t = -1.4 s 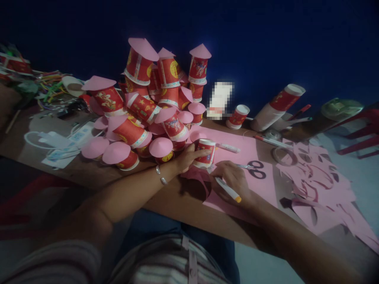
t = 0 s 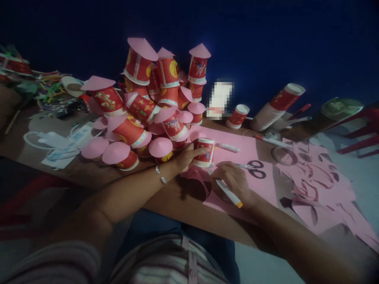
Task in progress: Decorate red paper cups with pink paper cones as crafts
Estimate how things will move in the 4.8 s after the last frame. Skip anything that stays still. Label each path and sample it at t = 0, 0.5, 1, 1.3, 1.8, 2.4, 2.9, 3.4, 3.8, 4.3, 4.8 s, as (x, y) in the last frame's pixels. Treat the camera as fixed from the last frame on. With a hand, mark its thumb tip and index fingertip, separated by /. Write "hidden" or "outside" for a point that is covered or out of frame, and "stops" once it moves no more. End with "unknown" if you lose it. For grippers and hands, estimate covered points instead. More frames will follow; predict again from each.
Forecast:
white pen with orange end: (230, 193) (228, 191) (229, 188) (229, 188) (231, 195) (228, 193) (234, 186) (233, 186) (231, 188) stops
right hand: (213, 177)/(212, 182) (212, 175)/(212, 179) (214, 172)/(214, 177) (215, 172)/(215, 177) (212, 179)/(212, 184) (210, 178)/(211, 181) (217, 171)/(217, 174) (217, 172)/(216, 175) stops

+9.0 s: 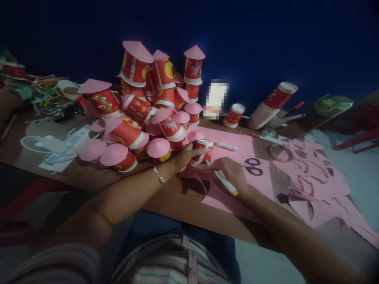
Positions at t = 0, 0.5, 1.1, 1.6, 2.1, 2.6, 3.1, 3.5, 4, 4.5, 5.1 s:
right hand: (210, 170)/(210, 171) (212, 168)/(212, 170) (211, 170)/(210, 173) (212, 169)/(211, 173) (210, 171)/(210, 174) (209, 172)/(208, 175) (209, 173)/(208, 177) stops

